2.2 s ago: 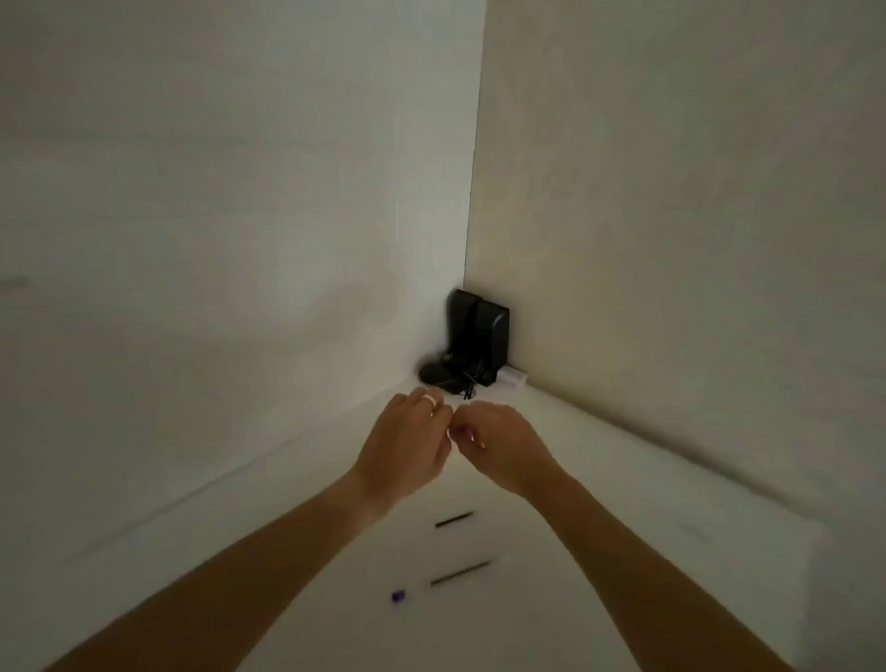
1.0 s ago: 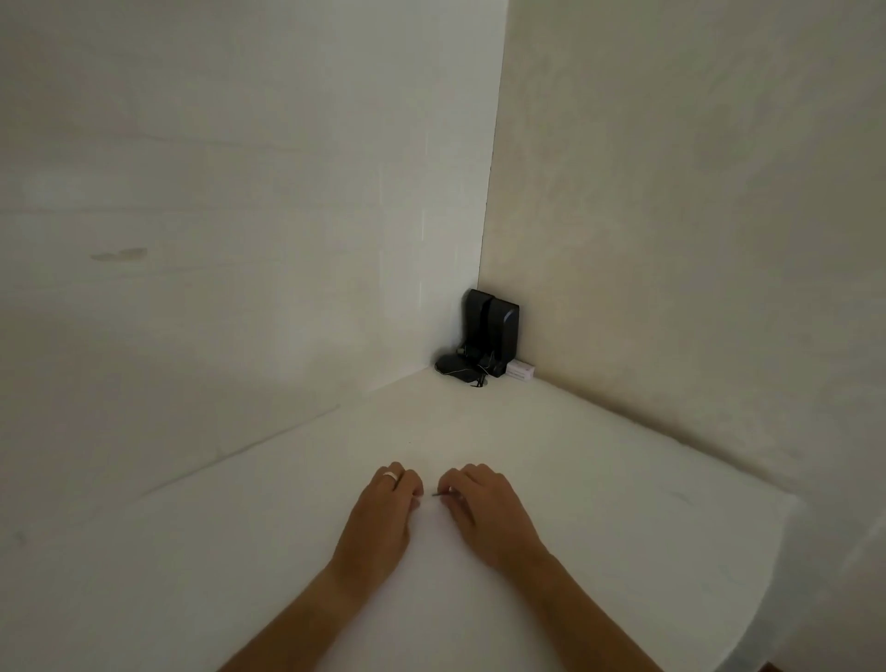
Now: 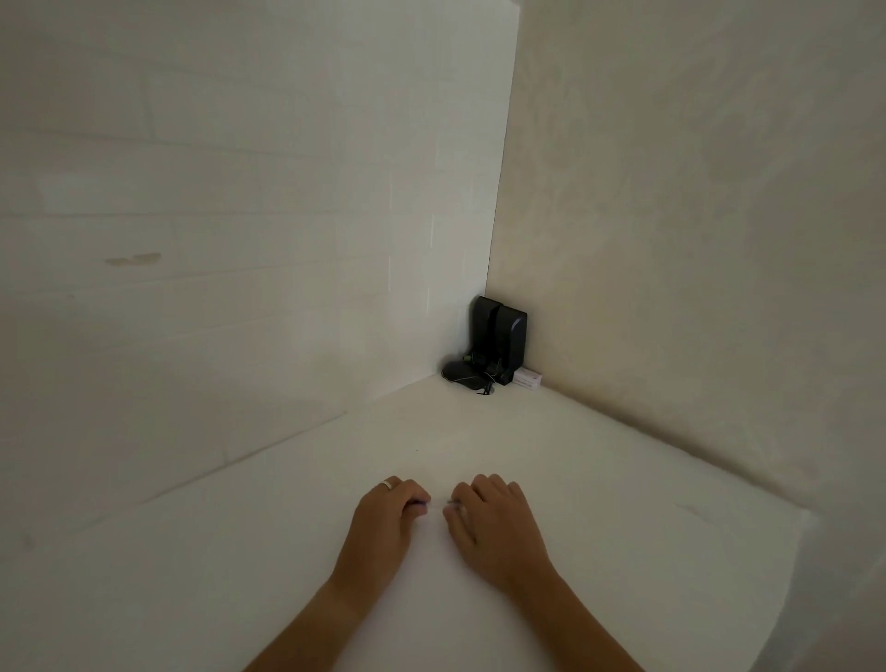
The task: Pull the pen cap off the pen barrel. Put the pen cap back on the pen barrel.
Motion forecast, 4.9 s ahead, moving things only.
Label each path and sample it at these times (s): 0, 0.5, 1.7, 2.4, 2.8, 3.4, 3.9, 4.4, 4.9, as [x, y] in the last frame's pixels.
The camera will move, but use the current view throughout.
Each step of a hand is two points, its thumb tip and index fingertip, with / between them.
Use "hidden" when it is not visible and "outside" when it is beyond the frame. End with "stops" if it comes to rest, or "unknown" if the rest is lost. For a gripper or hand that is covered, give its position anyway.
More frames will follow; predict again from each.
clear pen barrel with dark refill: [448, 503] [443, 490] [480, 505] [466, 508] [468, 505] [469, 505] [487, 501] stops
left hand: [415, 505]/[428, 505] [388, 494]/[402, 495] [426, 502]/[428, 519] [415, 504]/[422, 518] [420, 500]/[423, 516] [420, 498]/[424, 515] [406, 515]/[414, 515] [413, 513]/[430, 504] [382, 496]/[394, 497]
right hand: [453, 507]/[462, 511] [475, 513]/[469, 491] [459, 498]/[459, 509] [450, 508]/[455, 497] [453, 506]/[457, 505] [464, 509]/[459, 502] [457, 502]/[458, 506] stops

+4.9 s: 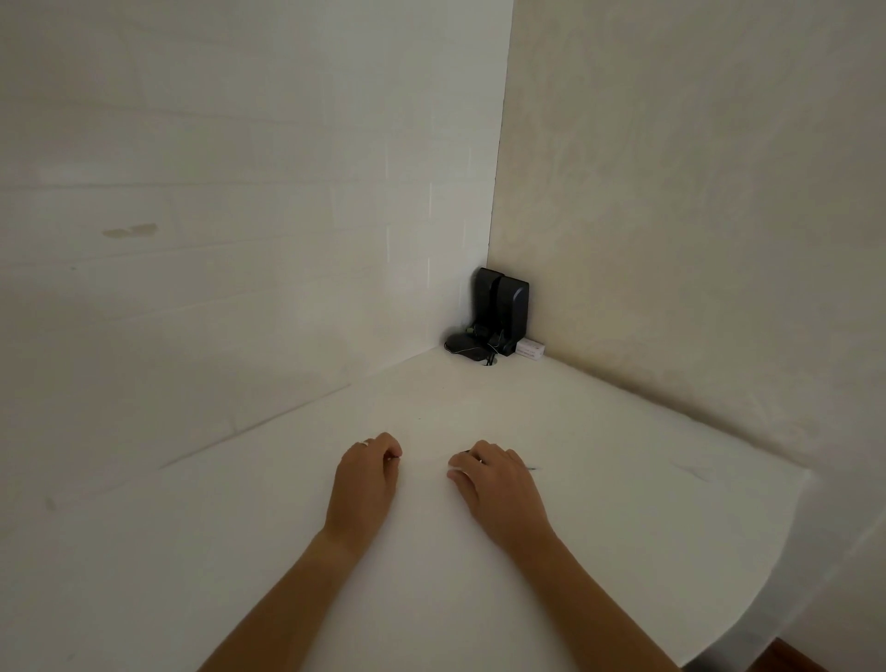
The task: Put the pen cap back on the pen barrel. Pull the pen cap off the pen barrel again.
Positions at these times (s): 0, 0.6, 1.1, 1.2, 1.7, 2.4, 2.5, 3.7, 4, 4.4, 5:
clear pen barrel with dark refill: [487, 464] [487, 464] [486, 464] [486, 464] [485, 466] [463, 459] [458, 458] [459, 453] [465, 452] [457, 429] [456, 447]
small blue pen cap: [409, 470] [394, 462] [392, 459] [392, 460] [394, 460] hidden hidden [394, 462] hidden hidden hidden
left hand: [386, 461]/[396, 461] [386, 471]/[396, 463] [386, 466]/[393, 456] [385, 467]/[394, 460] [389, 469]/[392, 456] [419, 468]/[429, 473] [407, 463]/[418, 469] [354, 449]/[357, 438] [443, 466]/[441, 459] [418, 447]/[432, 444] [404, 442]/[418, 445]
right hand: [458, 466]/[459, 469] [457, 466]/[458, 469] [456, 467]/[458, 471] [456, 467]/[457, 470] [454, 468]/[457, 465] [473, 456]/[464, 458] [478, 456]/[470, 455] [488, 461]/[486, 456] [489, 461]/[488, 456] [510, 444]/[508, 441] [480, 452]/[475, 449]

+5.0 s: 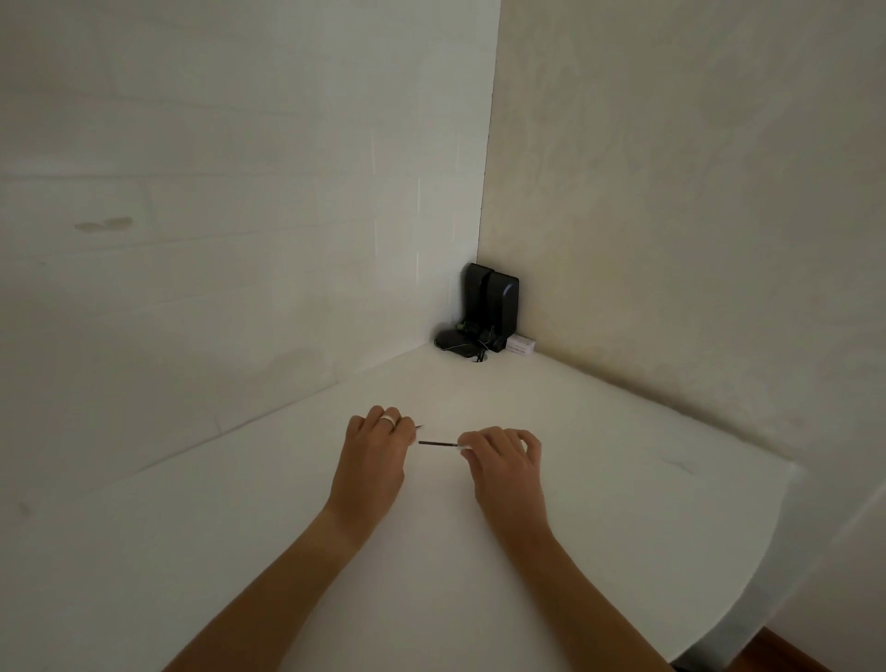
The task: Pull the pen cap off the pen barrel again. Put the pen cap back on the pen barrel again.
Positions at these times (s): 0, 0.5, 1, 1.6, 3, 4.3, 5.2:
clear pen barrel with dark refill: [446, 445] [453, 449] [449, 454] [483, 455] [477, 459] [478, 465] [469, 468]
left hand: [393, 440]/[407, 443] [426, 451]/[428, 434] [422, 454]/[428, 454] [413, 465]/[437, 454] [419, 474]/[424, 465] [429, 473]/[432, 459] [420, 472]/[425, 462]
right hand: [470, 450]/[465, 447] [461, 450]/[456, 447] [454, 455]/[450, 451] [453, 455]/[452, 452] [452, 457]/[448, 455] [446, 462]/[442, 462] [446, 472]/[449, 464]

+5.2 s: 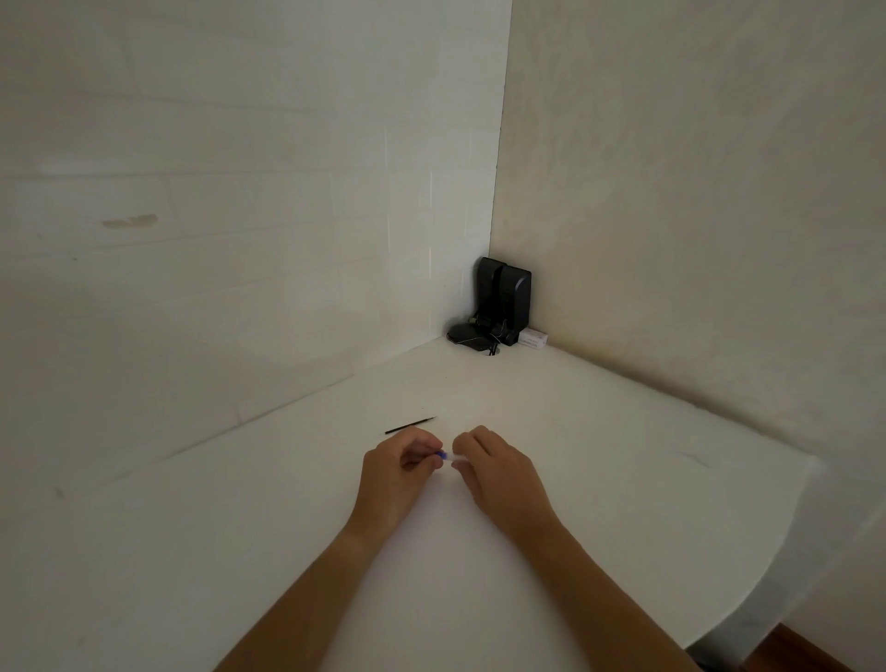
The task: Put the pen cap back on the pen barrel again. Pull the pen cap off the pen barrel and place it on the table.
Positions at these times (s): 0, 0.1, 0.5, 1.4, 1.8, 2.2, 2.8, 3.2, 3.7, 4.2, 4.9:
clear pen barrel with dark refill: [482, 459] [483, 458] [481, 455] [480, 455] [489, 454] [491, 456] [440, 422] [440, 427] [449, 437] stops
small blue pen cap: [442, 454] [442, 453] [440, 453] [442, 454] [446, 454] [446, 456] [394, 433] [394, 438] [394, 443] stops
left hand: [433, 461]/[438, 452] [433, 460]/[438, 451] [433, 460]/[438, 452] [436, 460]/[440, 454] [436, 458]/[444, 454] [433, 460]/[444, 456] [385, 443]/[393, 437] [386, 443]/[393, 438] stops
right hand: [459, 462]/[462, 454] [458, 454]/[463, 457] [458, 452]/[462, 454] [455, 463]/[459, 450] [461, 452]/[465, 458] [462, 452]/[465, 460] [524, 446]/[527, 424] [498, 450]/[493, 455] [502, 439]/[492, 431] [500, 437]/[490, 429] [487, 439]/[480, 434]

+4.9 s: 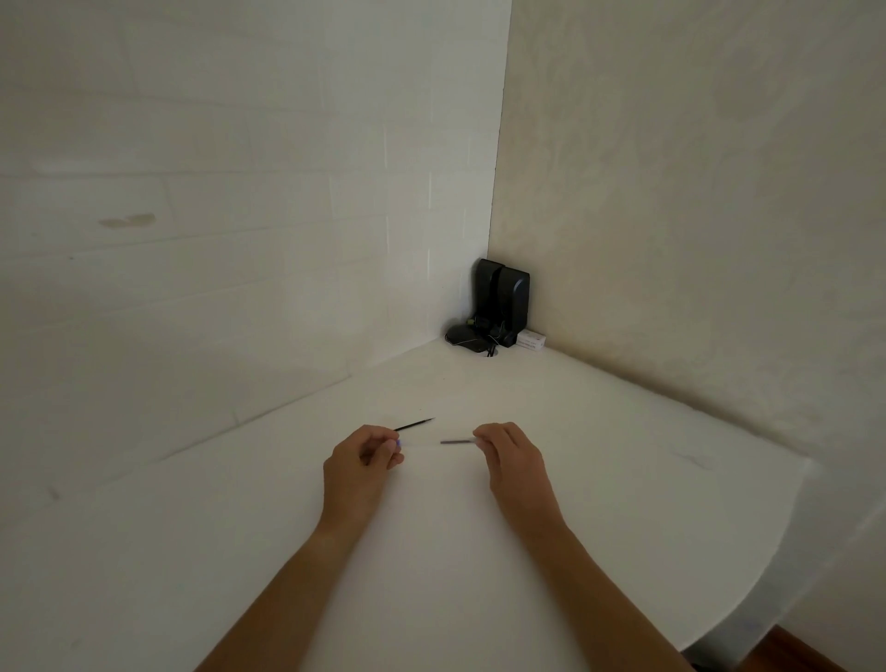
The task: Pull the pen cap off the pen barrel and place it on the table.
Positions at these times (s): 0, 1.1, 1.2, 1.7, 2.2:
right hand: [485, 440]/[478, 435] [473, 454]/[469, 456] [476, 450]/[471, 453] [482, 453]/[485, 454] [484, 458]/[477, 445]

